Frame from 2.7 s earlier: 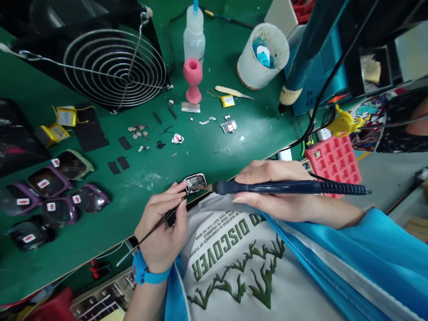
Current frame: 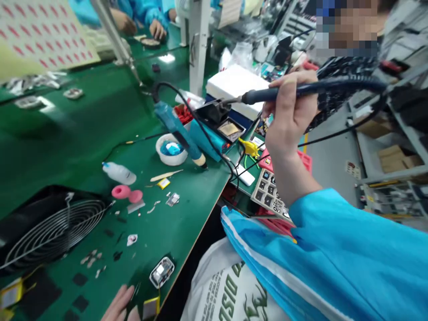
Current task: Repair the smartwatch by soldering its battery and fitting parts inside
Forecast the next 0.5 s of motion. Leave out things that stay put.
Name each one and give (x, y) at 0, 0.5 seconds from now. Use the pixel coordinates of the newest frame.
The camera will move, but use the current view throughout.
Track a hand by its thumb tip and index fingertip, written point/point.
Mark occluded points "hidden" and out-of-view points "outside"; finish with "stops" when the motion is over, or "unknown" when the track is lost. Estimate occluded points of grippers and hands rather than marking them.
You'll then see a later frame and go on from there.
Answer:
dark blue soldering iron: (294, 90) (250, 100)
right hand: (271, 90)/(242, 100) (212, 143)/(214, 146)

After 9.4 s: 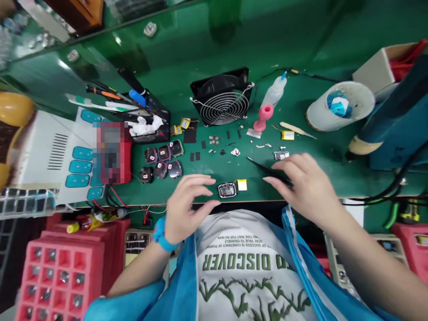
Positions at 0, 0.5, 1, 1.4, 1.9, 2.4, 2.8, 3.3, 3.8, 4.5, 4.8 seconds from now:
black tweezers: (270, 170) (271, 161) (265, 189) (258, 188) (259, 187) (259, 182) (259, 184) (260, 186) (260, 186) (271, 189) (268, 196)
right hand: (269, 176)/(273, 170) (268, 173)/(272, 172) (246, 193)/(243, 192) (237, 193)/(234, 194) (237, 192)/(236, 193) (235, 189)/(237, 190) (235, 188)/(237, 190) (236, 188)/(237, 190) (237, 189)/(236, 190) (247, 193)/(246, 192) (246, 200)/(246, 198)

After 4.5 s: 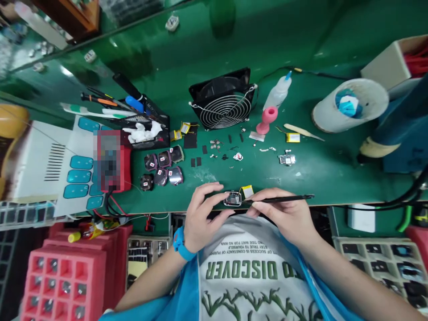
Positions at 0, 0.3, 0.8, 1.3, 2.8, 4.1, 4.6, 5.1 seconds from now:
black tweezers: (278, 199) (275, 207) (290, 202) (310, 193) (269, 193) (271, 195) (272, 196) (275, 197)
left hand: (233, 210)/(229, 197) (233, 211)/(235, 214) (108, 198)/(129, 213) (181, 187)/(181, 193) (233, 207)/(236, 204) (233, 206)/(236, 201) (231, 209)/(236, 203) (234, 206)/(234, 202)
right hand: (253, 204)/(252, 201) (252, 211)/(251, 209) (266, 202)/(264, 199) (275, 191)/(273, 191) (246, 198)/(244, 201) (246, 198)/(245, 201) stops

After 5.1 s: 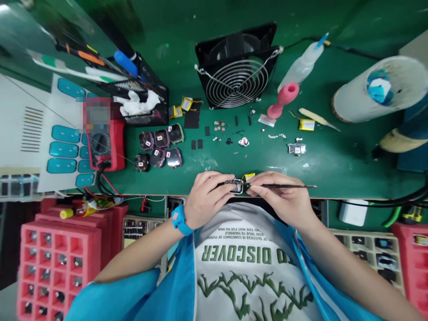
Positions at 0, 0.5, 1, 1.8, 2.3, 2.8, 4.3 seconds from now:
black tweezers: (281, 186) (277, 189) (277, 190) (269, 196) (260, 196) (261, 198) hidden
left hand: (234, 193)/(234, 188) (231, 191)/(217, 196) (230, 191)/(215, 201) (228, 190)/(215, 201) (229, 191)/(214, 200) stops
right hand: (252, 187)/(250, 189) (251, 189)/(247, 194) (250, 191)/(247, 196) (246, 190)/(238, 193) (240, 191)/(231, 194) (241, 191)/(230, 192) unknown

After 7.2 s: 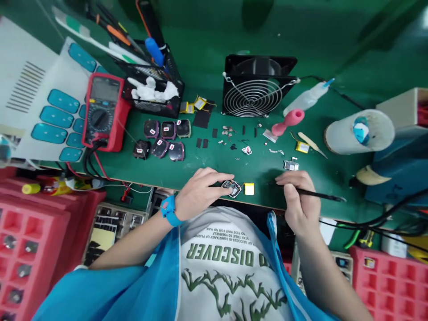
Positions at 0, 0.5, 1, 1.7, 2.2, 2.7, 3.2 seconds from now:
black tweezers: (311, 193) (267, 197) (266, 197) (267, 213) (261, 218) (268, 215) (262, 212)
left hand: (225, 191)/(231, 192) (227, 193)/(230, 193) (225, 192)/(230, 194) (235, 197)/(228, 189) (229, 197)/(232, 192) (229, 198)/(234, 191) (224, 195)/(232, 189)
right hand: (285, 183)/(275, 185) (242, 193)/(239, 194) (241, 192)/(238, 193) (244, 201)/(236, 200) (241, 203)/(232, 199) (244, 202)/(237, 199) (241, 197)/(231, 195)

